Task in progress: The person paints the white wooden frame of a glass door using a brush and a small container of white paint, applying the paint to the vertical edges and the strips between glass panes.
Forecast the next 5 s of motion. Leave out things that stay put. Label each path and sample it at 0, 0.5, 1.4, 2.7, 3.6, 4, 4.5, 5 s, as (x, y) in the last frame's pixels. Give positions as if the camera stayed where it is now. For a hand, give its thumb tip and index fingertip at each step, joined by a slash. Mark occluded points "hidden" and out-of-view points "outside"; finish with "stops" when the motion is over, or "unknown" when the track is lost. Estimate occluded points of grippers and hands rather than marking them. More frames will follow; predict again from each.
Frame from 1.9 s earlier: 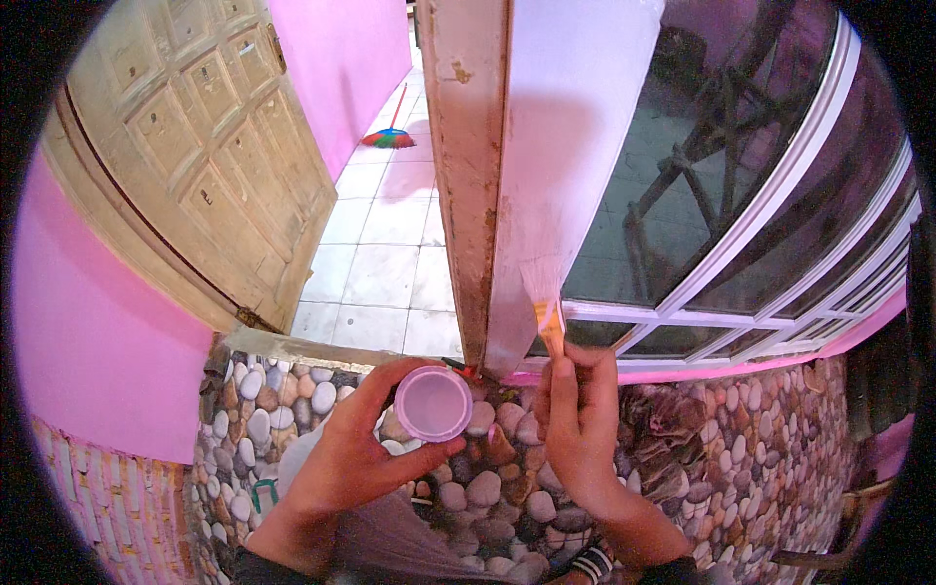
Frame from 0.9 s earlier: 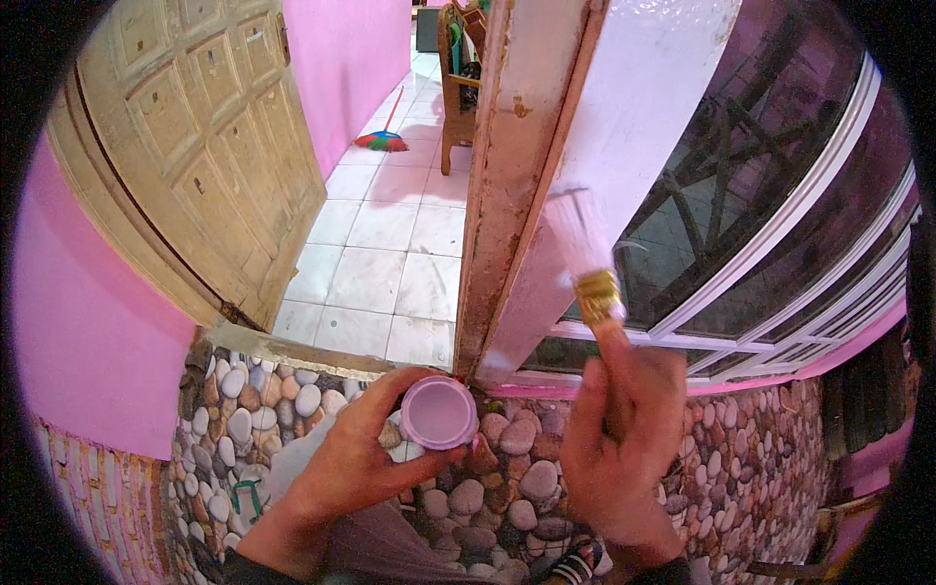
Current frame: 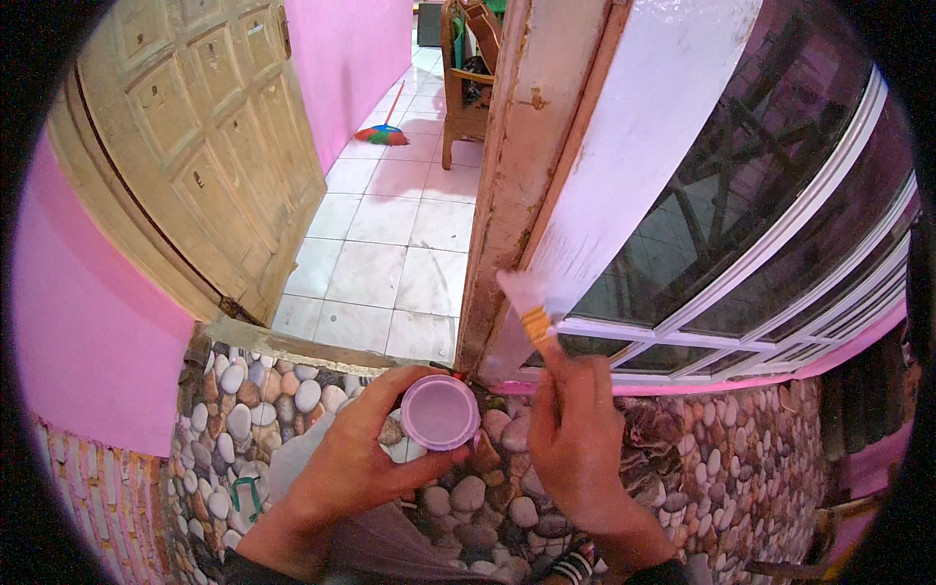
small paint container: (439, 412) (444, 408) (454, 401) (460, 397) (446, 403) stops
wooden-handled paintbrush: (538, 329) (624, 291) (520, 434) (634, 326) (617, 325) (633, 325) (625, 311) (594, 328)
right hand: (549, 385)/(555, 355) (637, 364)/(637, 333) (575, 475)/(560, 447) (648, 391)/(648, 357) (607, 402)/(610, 361) (632, 398)/(635, 363) (620, 392)/(633, 357) (600, 408)/(607, 362)

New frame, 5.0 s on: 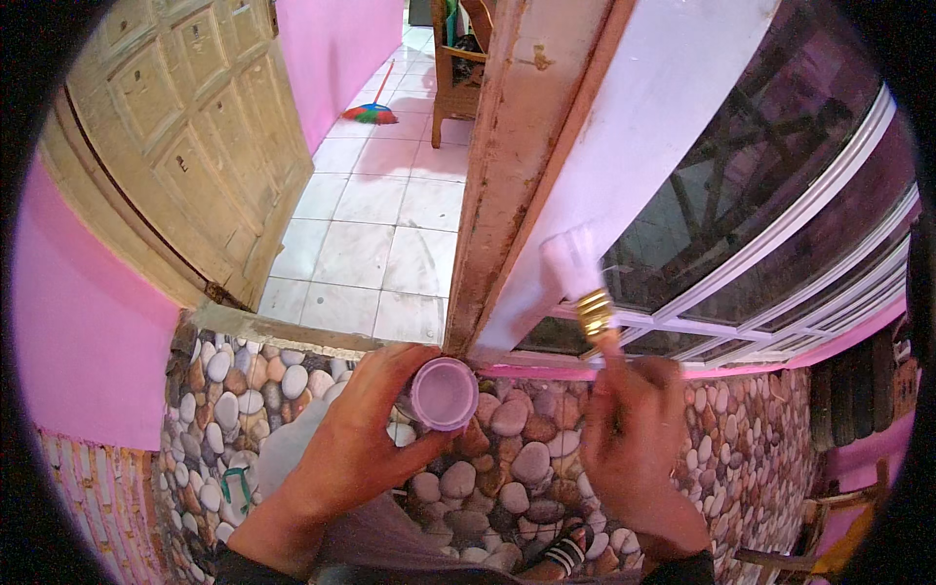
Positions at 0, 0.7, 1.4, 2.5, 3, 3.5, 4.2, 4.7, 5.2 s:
small paint container: (440, 392) (438, 391) (449, 390) (428, 380) (424, 377) (423, 381) (424, 388) stops
wooden-handled paintbrush: (595, 314) (545, 353) (484, 416) (552, 394) (529, 396) (533, 394) (558, 362) (533, 367) (525, 364)
right hand: (600, 398)/(610, 351) (559, 414)/(559, 383) (536, 464)/(514, 432) (582, 417)/(567, 409) (534, 417)/(523, 415) (542, 423)/(541, 415) (558, 388)/(560, 383) (533, 389)/(540, 381) (523, 385)/(524, 383)

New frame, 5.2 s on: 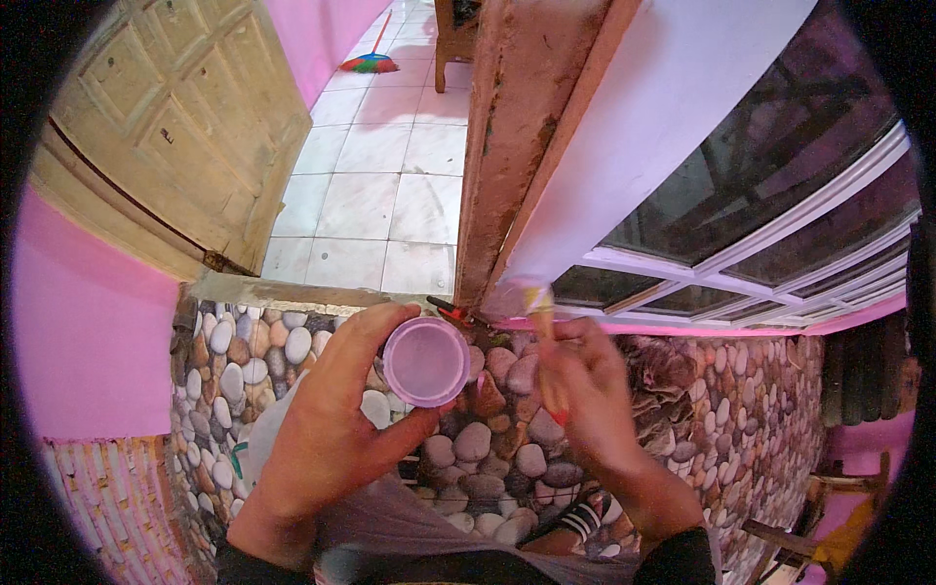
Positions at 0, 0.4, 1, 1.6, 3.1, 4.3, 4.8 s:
small paint container: (427, 361) (429, 366) (417, 362) (412, 364) (443, 379) (425, 359) (428, 363)
wooden-handled paintbrush: (544, 322) (495, 355) (506, 336) (509, 357) (474, 394) (538, 327) (533, 328)
left hand: (431, 407)/(410, 313) (434, 409)/(417, 314) (426, 409)/(404, 315) (427, 409)/(404, 316) (435, 410)/(446, 333) (428, 395)/(419, 318) (430, 404)/(419, 317)
right hand: (542, 346)/(543, 344) (495, 357)/(497, 359) (498, 354)/(499, 348) (501, 383)/(509, 376) (544, 443)/(509, 396) (554, 344)/(543, 342) (544, 341)/(538, 343)

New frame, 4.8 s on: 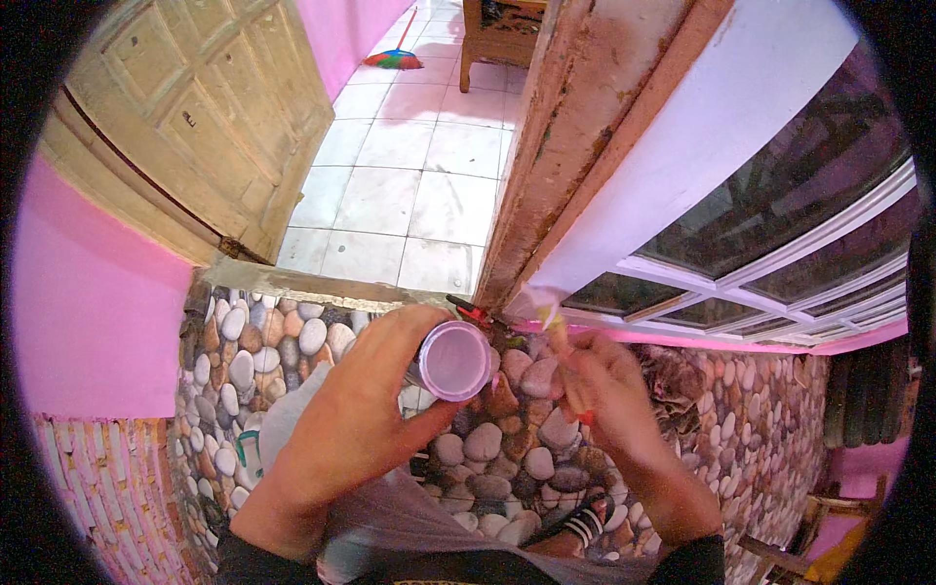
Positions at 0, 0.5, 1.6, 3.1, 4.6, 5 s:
small paint container: (453, 361) (451, 364) (458, 370) (450, 348) (426, 366) (474, 406)
wooden-handled paintbrush: (556, 331) (528, 360) (534, 352) (575, 363) (671, 373) (537, 382)
left hand: (453, 402)/(447, 314) (452, 406)/(448, 319) (457, 412)/(452, 318) (464, 394)/(444, 310) (454, 413)/(428, 328) (483, 446)/(481, 359)
right hand: (567, 344)/(559, 346) (531, 370)/(529, 373) (535, 357)/(531, 364) (587, 388)/(578, 382) (714, 402)/(690, 393) (546, 401)/(550, 397)

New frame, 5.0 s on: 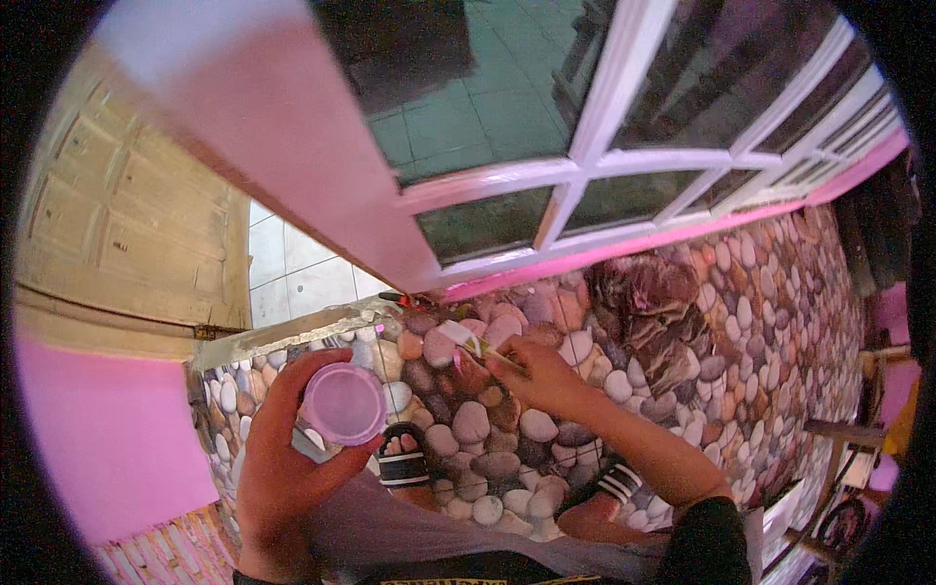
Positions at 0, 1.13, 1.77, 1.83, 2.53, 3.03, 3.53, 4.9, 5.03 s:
small paint container: (344, 404) (415, 372) (437, 389) (437, 388) (407, 380) (396, 393) (389, 400) stops
wooden-handled paintbrush: (480, 348) (465, 396) (484, 394) (487, 395) (526, 346) (485, 309) (488, 309) (485, 331) (470, 319)
left hand: (374, 441)/(332, 356) (418, 408)/(404, 335) (440, 423)/(429, 354) (442, 422)/(427, 353) (426, 413)/(398, 348) (412, 429)/(383, 357) (408, 436)/(380, 360) (409, 443)/(384, 364) (410, 444)/(383, 365)
right hand: (493, 365)/(504, 357) (511, 421)/(510, 393) (519, 415)/(524, 395) (530, 408)/(537, 390) (579, 341)/(574, 337) (512, 325)/(507, 334) (511, 333)/(510, 340) (525, 341)/(521, 355) (499, 335)/(494, 350)

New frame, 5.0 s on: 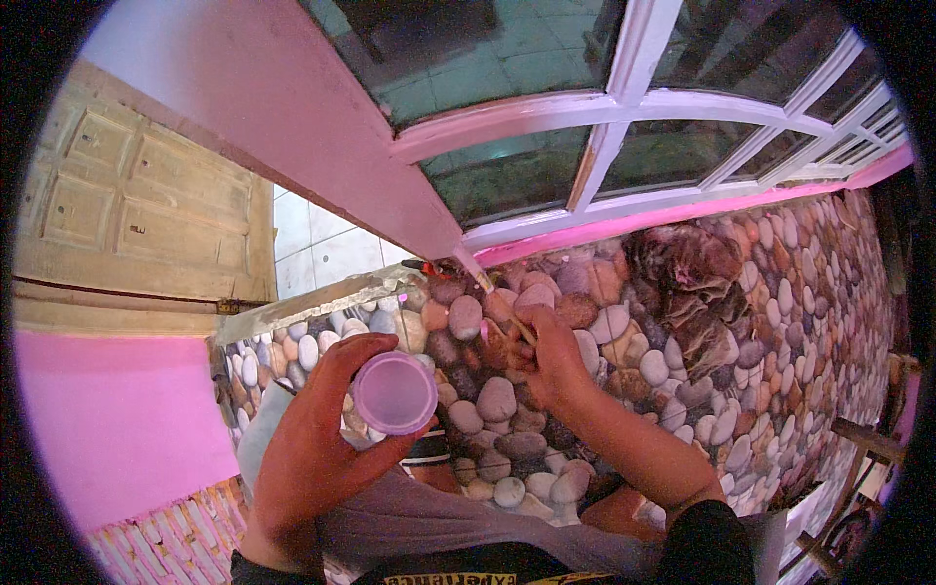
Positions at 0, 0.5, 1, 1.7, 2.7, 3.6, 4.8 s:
small paint container: (393, 392) (399, 395) (360, 422) (423, 342) (452, 338) (485, 327) (479, 332)
wooden-handled paintbrush: (491, 291) (550, 280) (570, 302) (535, 315) (459, 347) (527, 346) (609, 251)
left hand: (414, 434)/(383, 346) (424, 433)/(391, 344) (374, 464)/(352, 353) (432, 368)/(418, 318) (453, 361)/(440, 313) (486, 353)/(478, 301) (488, 354)/(472, 305)
right hand: (524, 310)/(518, 326) (584, 303)/(576, 317) (608, 331)/(613, 322) (588, 323)/(583, 312) (462, 353)/(468, 342) (549, 363)/(549, 359) (623, 283)/(627, 276)

